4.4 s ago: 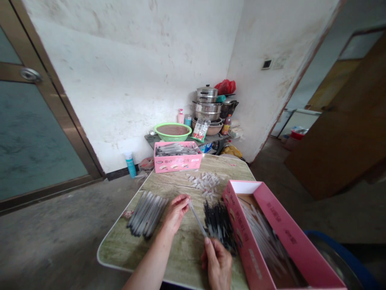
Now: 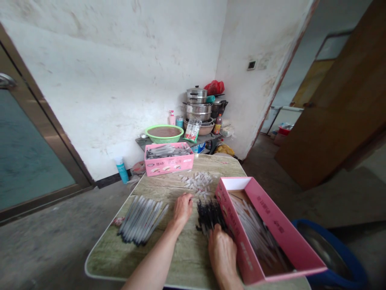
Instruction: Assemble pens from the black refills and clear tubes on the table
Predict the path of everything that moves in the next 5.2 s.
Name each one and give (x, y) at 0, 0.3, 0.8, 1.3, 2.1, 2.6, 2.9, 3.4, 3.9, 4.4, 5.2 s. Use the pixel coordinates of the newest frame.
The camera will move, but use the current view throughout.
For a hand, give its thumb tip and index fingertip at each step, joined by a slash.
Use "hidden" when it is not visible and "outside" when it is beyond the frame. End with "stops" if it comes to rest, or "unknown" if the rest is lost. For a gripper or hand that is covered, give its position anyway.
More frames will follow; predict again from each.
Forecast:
clear pen tube: hidden hidden hidden hidden hidden hidden hidden hidden (247, 223) (232, 199) (231, 197)
black pen refill: hidden hidden (198, 209) (198, 208) (198, 209) (200, 209) (199, 209) (198, 209) (199, 208) (202, 222) (204, 224)
left hand: (191, 201)/(195, 199) (197, 202)/(199, 206) (201, 207)/(201, 211) (201, 208)/(202, 211) (202, 208)/(202, 212) (202, 209)/(202, 213) (202, 208)/(202, 212) (201, 207)/(201, 212) (202, 209)/(202, 212) (205, 217)/(208, 220) (204, 228)/(208, 231)
right hand: (217, 232)/(214, 235) (218, 231)/(215, 238) (228, 230)/(225, 231) (260, 238)/(254, 231) (259, 245)/(265, 249) (260, 235)/(259, 239) (257, 237)/(257, 238) (257, 232)/(254, 228) (257, 236)/(253, 235) (227, 204)/(228, 210) (226, 198)/(226, 203)

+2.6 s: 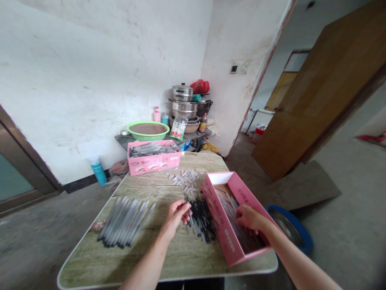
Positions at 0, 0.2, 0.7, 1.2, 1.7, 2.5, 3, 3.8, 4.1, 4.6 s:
clear pen tube: hidden hidden hidden (230, 214) (218, 192) (217, 191) (220, 194) (196, 211) (190, 224) (180, 207)
black pen refill: (188, 205) (187, 205) (186, 204) (187, 204) (191, 217) (192, 218) (194, 220) (190, 232) (193, 245) hidden
left hand: (190, 204)/(190, 208) (190, 203)/(190, 208) (189, 203)/(189, 207) (190, 204)/(190, 208) (193, 211)/(196, 214) (192, 221)/(196, 224) (195, 225)/(198, 228) (193, 213)/(196, 212) (188, 202)/(191, 210) (173, 196)/(173, 198)
right hand: (241, 222)/(239, 226) (238, 224)/(238, 225) (238, 220)/(236, 217) (238, 223)/(235, 223) (214, 197)/(214, 203) (212, 192)/(212, 197) (216, 196)/(216, 200) (195, 202)/(198, 213) (186, 214)/(190, 225) (198, 205)/(197, 216)

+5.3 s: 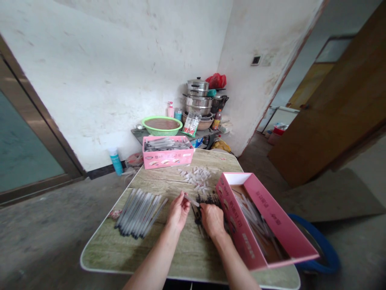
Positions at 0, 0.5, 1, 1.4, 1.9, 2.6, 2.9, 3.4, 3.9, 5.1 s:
clear pen tube: (192, 201) (194, 202) (196, 202) (197, 203) (197, 203) (198, 203) (198, 204) (199, 205) (199, 204) (201, 208)
left hand: (185, 192)/(185, 194) (187, 192)/(187, 195) (188, 192)/(189, 195) (188, 193)/(189, 195) (188, 192)/(189, 195) (188, 193)/(190, 195) (189, 193)/(190, 196) (189, 193)/(191, 195) (190, 193)/(191, 196) (192, 195)/(194, 198)
right hand: (203, 209)/(200, 212) (209, 212)/(208, 207) (214, 213)/(209, 210) (209, 213)/(207, 209) (208, 214)/(206, 211) (208, 214)/(207, 215) (209, 213)/(207, 211) (212, 211)/(210, 225) (210, 213)/(208, 218) (214, 214)/(210, 230)

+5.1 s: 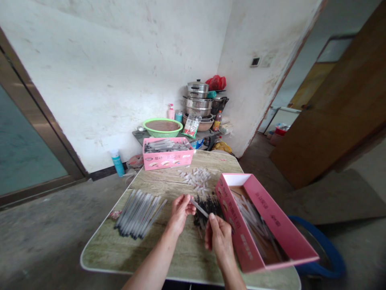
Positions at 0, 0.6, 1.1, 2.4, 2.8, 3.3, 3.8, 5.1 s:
clear pen tube: (200, 209) (206, 214) (207, 215) (200, 216) (201, 217) (204, 219) (160, 212) (156, 217)
left hand: (191, 196)/(192, 199) (194, 192)/(195, 189) (200, 186)/(198, 185) (194, 195)/(192, 198) (195, 195)/(194, 197) (197, 196)/(197, 197) (167, 189)/(169, 182) (193, 198)/(197, 195)
right hand: (212, 215)/(208, 231) (214, 232)/(212, 248) (215, 235)/(210, 247) (209, 235)/(206, 249) (210, 236)/(208, 252) (213, 236)/(213, 253) (208, 236)/(210, 253) (218, 231)/(218, 229)

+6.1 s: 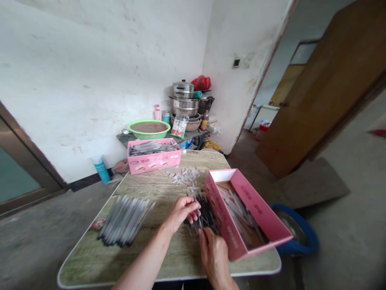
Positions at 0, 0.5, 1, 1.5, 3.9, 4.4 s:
clear pen tube: hidden hidden (232, 190) (207, 185) (172, 195) (174, 196)
black pen refill: (198, 217) (189, 205) (189, 206) (191, 226) hidden hidden
left hand: (198, 203)/(199, 208) (190, 201)/(192, 205) (190, 201)/(192, 205) (194, 214)/(197, 220) (168, 193)/(169, 193) (170, 193)/(171, 193)
right hand: (201, 232)/(199, 240) (238, 199)/(240, 197) (232, 195)/(234, 195) (203, 188)/(204, 198) (201, 193)/(199, 196) (197, 189)/(196, 190)

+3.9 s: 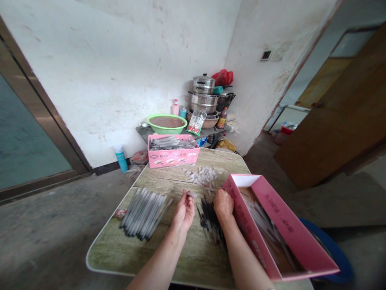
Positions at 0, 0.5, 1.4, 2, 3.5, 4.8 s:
clear pen tube: (191, 195) (193, 196) (205, 203) (208, 205) (212, 207) (212, 208)
left hand: (186, 192)/(188, 193) (188, 193)/(190, 193) (198, 194)/(198, 196) (198, 195)/(199, 197) (202, 197)/(203, 198) (202, 197)/(203, 199)
right hand: (220, 196)/(216, 199) (215, 192)/(214, 193) (228, 216)/(225, 215) (221, 216)/(222, 212) (227, 211)/(221, 221) (228, 214)/(223, 222)

